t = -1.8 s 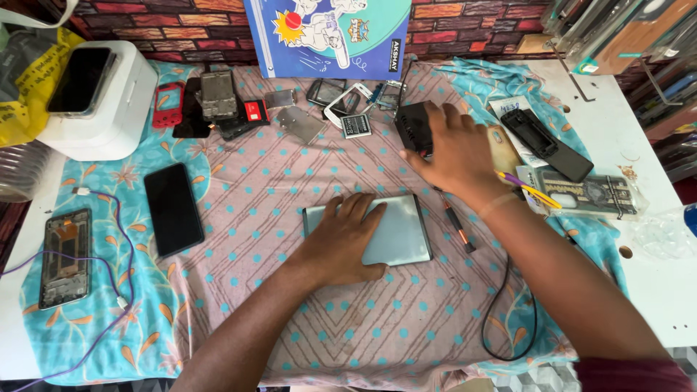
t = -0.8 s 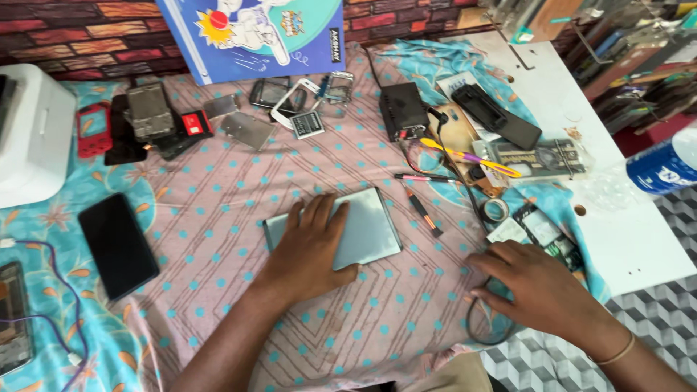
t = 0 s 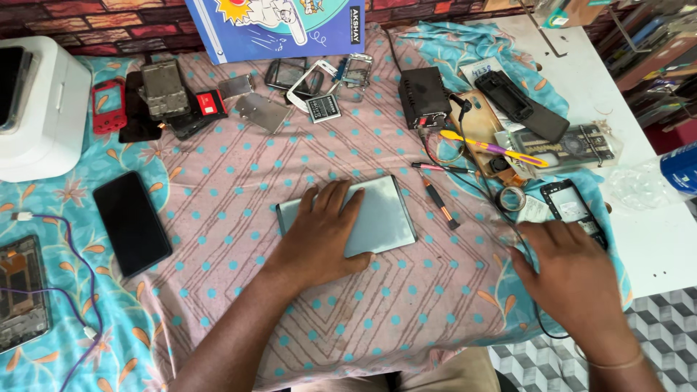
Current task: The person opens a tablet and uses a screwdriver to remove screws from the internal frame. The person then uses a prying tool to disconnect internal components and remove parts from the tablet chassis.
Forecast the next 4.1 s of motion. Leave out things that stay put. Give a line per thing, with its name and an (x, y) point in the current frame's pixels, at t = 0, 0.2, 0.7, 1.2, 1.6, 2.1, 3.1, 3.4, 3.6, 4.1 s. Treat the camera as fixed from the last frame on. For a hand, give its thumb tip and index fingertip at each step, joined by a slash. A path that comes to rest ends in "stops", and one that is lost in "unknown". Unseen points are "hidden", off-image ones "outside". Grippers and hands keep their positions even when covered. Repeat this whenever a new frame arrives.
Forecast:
thin black cable: (544, 330) (548, 331) (526, 297) (578, 197) (549, 171) (614, 193) stops
left hand: (368, 261)/(355, 191) (367, 260)/(354, 192) (367, 260)/(355, 193) (366, 261)/(355, 194) (366, 259)/(354, 193) (360, 270)/(349, 183) (350, 267)/(340, 184) stops
right hand: (518, 254)/(526, 233) (527, 256)/(548, 238) (524, 257)/(535, 261) (599, 151)/(614, 145) (548, 200)/(551, 183) (463, 224)/(469, 214) (423, 127)/(413, 94) (421, 128)/(413, 96) (420, 128)/(413, 95) (428, 126)/(417, 96)

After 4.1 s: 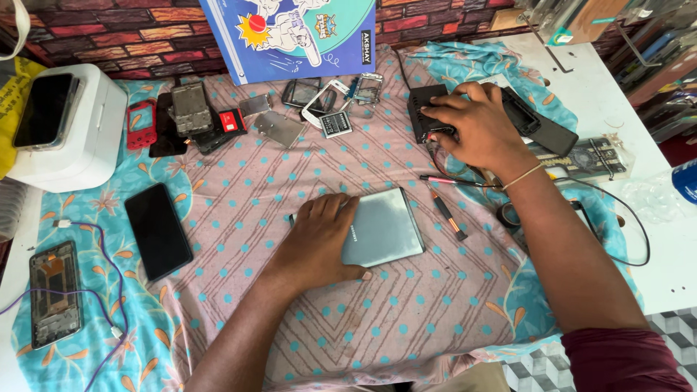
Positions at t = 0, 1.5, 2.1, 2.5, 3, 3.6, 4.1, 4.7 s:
tablet body with white battery: (358, 231) (358, 231) (358, 231) (358, 231) (358, 231) (365, 233) (368, 235) (372, 239)
gray tablet back cover: (359, 230) (359, 230) (359, 230) (359, 230) (359, 230) (366, 232) (369, 233) (373, 234)
right hand: (438, 141)/(426, 113) (440, 139)/(455, 133) (443, 142)/(455, 134) (440, 141)/(457, 137) (441, 141)/(454, 139) (409, 260)/(387, 203) (420, 267)/(387, 207) (421, 274)/(396, 212)

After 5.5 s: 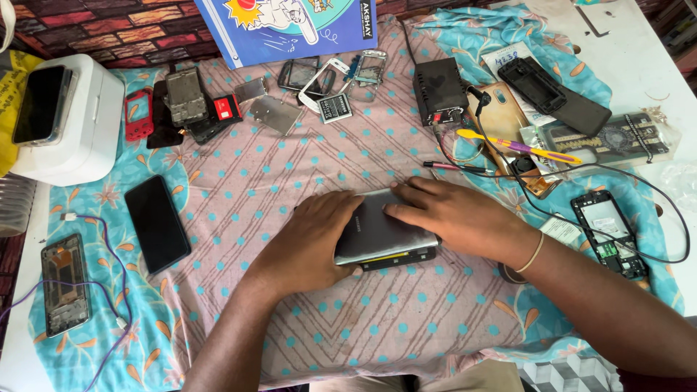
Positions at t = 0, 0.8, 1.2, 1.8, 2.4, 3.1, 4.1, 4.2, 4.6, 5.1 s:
tablet body with white battery: (372, 246) (356, 235) (356, 235) (356, 235) (356, 235) (359, 236) (379, 245) (381, 245) (381, 233) (381, 260)
gray tablet back cover: (372, 226) (280, 161) (284, 163) (280, 168) stops
orange and black screwdriver: (450, 204) (450, 204) (450, 204) (450, 204) (450, 204) (450, 204) (450, 204) (450, 204) (453, 195) (510, 256)
left hand: (354, 274)/(358, 197) (250, 152)/(240, 158) (250, 160)/(237, 159) (256, 169)/(237, 155) (266, 168)/(248, 152) (324, 291)/(330, 202) (309, 228)/(306, 190) (323, 252)/(311, 195) (323, 287)/(327, 198) (318, 271)/(356, 194)
right hand: (426, 226)/(391, 206) (444, 137)/(456, 136) (440, 123)/(460, 135) (439, 125)/(458, 133) (441, 125)/(460, 132) (401, 269)/(369, 190) (498, 157)/(497, 146) (519, 122)/(513, 135) (460, 219)/(451, 185) (525, 225)/(497, 216)

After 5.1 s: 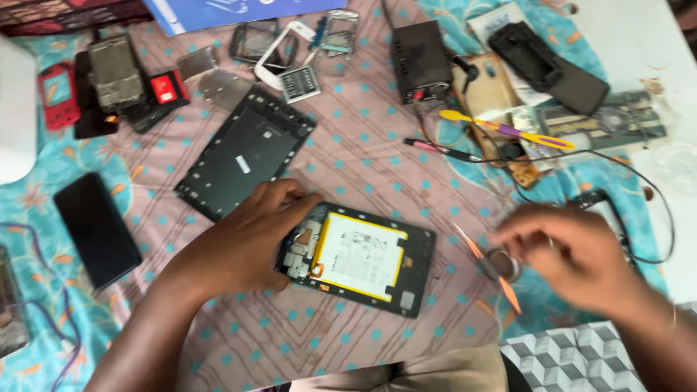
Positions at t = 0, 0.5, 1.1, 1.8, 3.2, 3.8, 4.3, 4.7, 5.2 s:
tablet body with white battery: (356, 259) (375, 247) (368, 261) (362, 267) (383, 263) (382, 254) stops
orange and black screwdriver: (490, 269) (493, 368) outside (508, 252) (366, 167) (391, 144) (378, 155) (370, 162) (362, 171)
left hand: (283, 282)/(325, 195) (302, 282)/(347, 180) (289, 286)/(341, 197) (272, 289)/(316, 192) (305, 245)/(320, 193) (329, 276)/(335, 191) stops
right hand: (509, 234)/(480, 222) (456, 384)/(456, 356) outside (512, 259)/(502, 238) (362, 181)/(377, 146) (384, 160)/(406, 117) (374, 171)/(384, 127) (375, 174)/(373, 143) (365, 180)/(359, 155)

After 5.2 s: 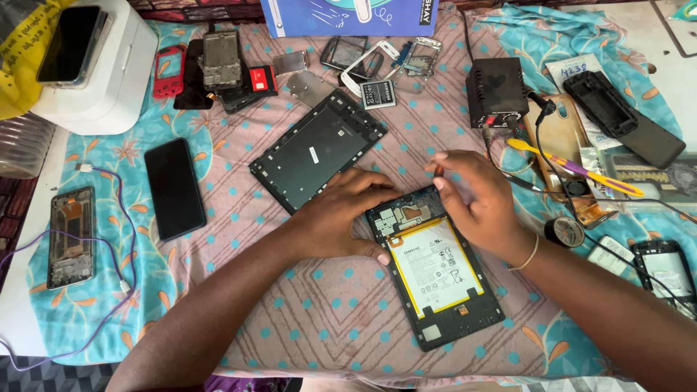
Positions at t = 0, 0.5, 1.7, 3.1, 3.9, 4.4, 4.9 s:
orange and black screwdriver: (439, 171) (439, 174) (445, 163) (444, 166) (447, 166) (449, 163) (452, 154)
right hand: (437, 183)/(438, 157) (432, 187)/(440, 160) (436, 174)/(447, 141) (435, 182)/(447, 145) (438, 183)/(455, 144) (437, 173)/(459, 137) (444, 167)/(459, 123)

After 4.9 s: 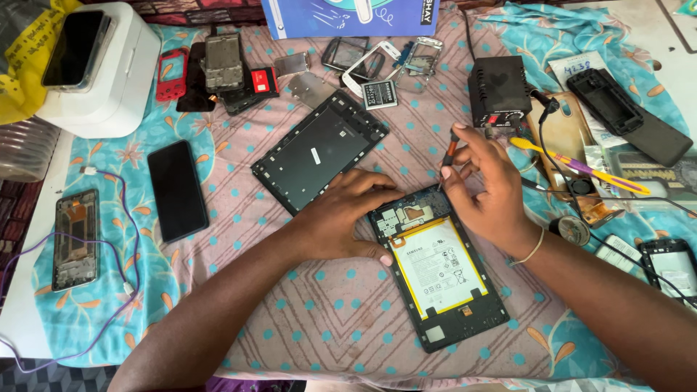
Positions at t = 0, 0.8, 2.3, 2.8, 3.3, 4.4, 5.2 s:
gray tablet back cover: (320, 150) (320, 150) (320, 150) (320, 150) (320, 150) (340, 155) (372, 163)
orange and black screwdriver: (449, 156) (448, 159) (452, 158) (452, 168) (464, 160) (461, 147) (440, 158)
left hand: (386, 272)/(401, 196) (389, 267)/(402, 196) (389, 269)/(402, 197) (389, 269)/(402, 197) (387, 272)/(410, 207) (365, 192)/(368, 185) (389, 181)/(385, 176)
right hand: (441, 169)/(455, 125) (439, 181)/(456, 132) (444, 170)/(458, 130) (458, 169)/(465, 140) (462, 164)/(487, 133) (467, 143)/(497, 121) (444, 157)/(463, 138)

